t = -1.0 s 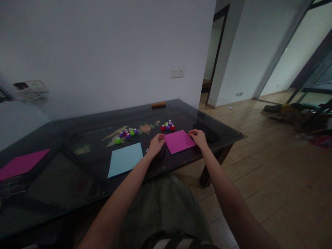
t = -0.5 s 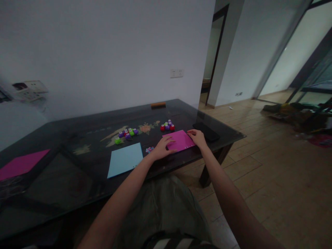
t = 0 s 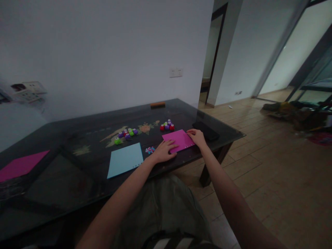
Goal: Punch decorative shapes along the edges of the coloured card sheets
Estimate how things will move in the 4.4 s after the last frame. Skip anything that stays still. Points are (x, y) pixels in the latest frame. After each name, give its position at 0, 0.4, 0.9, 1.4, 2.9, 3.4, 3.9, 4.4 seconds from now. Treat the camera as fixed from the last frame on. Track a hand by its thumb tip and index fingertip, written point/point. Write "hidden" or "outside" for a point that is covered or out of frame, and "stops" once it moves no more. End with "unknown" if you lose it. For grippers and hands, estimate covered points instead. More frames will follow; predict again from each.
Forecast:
left hand: (176, 154)/(179, 146) (175, 153)/(179, 146) (175, 152)/(179, 146) (176, 151)/(179, 141) (124, 156)/(123, 148) unknown
right hand: (188, 134)/(186, 133) (188, 134)/(187, 133) (189, 134)/(186, 133) (189, 133)/(187, 133) (132, 153)/(133, 145) (132, 153)/(132, 143) (135, 148)/(132, 143) (136, 141)/(132, 141)

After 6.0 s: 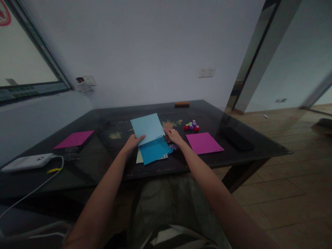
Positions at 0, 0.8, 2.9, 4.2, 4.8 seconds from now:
light blue card sheet: (148, 129) (149, 130) (145, 122) (138, 126) (133, 126)

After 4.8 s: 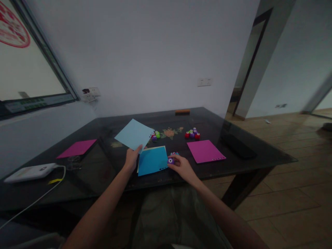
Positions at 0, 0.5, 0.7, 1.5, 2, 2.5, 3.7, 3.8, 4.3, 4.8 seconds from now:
light blue card sheet: (134, 135) (133, 134) (132, 134) (130, 135) (128, 135) (129, 135) (158, 131) (157, 130) (158, 131) (162, 132)
pale yellow card sheet: (153, 148) (153, 148) (164, 150) (164, 151) (165, 150) hidden hidden hidden hidden hidden
purple craft punch: (171, 161) (170, 158) (169, 159) (167, 160) (167, 161) (168, 162) (175, 142) stops
left hand: (142, 145)/(142, 144) (142, 145)/(140, 144) (141, 145)/(140, 143) (139, 144)/(138, 140) (138, 143)/(136, 141) (138, 145)/(136, 141) (163, 143)/(163, 142) (163, 144)/(163, 143) (164, 145)/(163, 145) (165, 147)/(164, 148)
right hand: (168, 165)/(168, 158) (166, 163)/(166, 156) (165, 163)/(166, 155) (163, 163)/(164, 155) (164, 164)/(165, 155) (165, 164)/(165, 156) (174, 142)/(174, 138) (173, 143)/(173, 139) (172, 145)/(173, 141) (172, 145)/(173, 143)

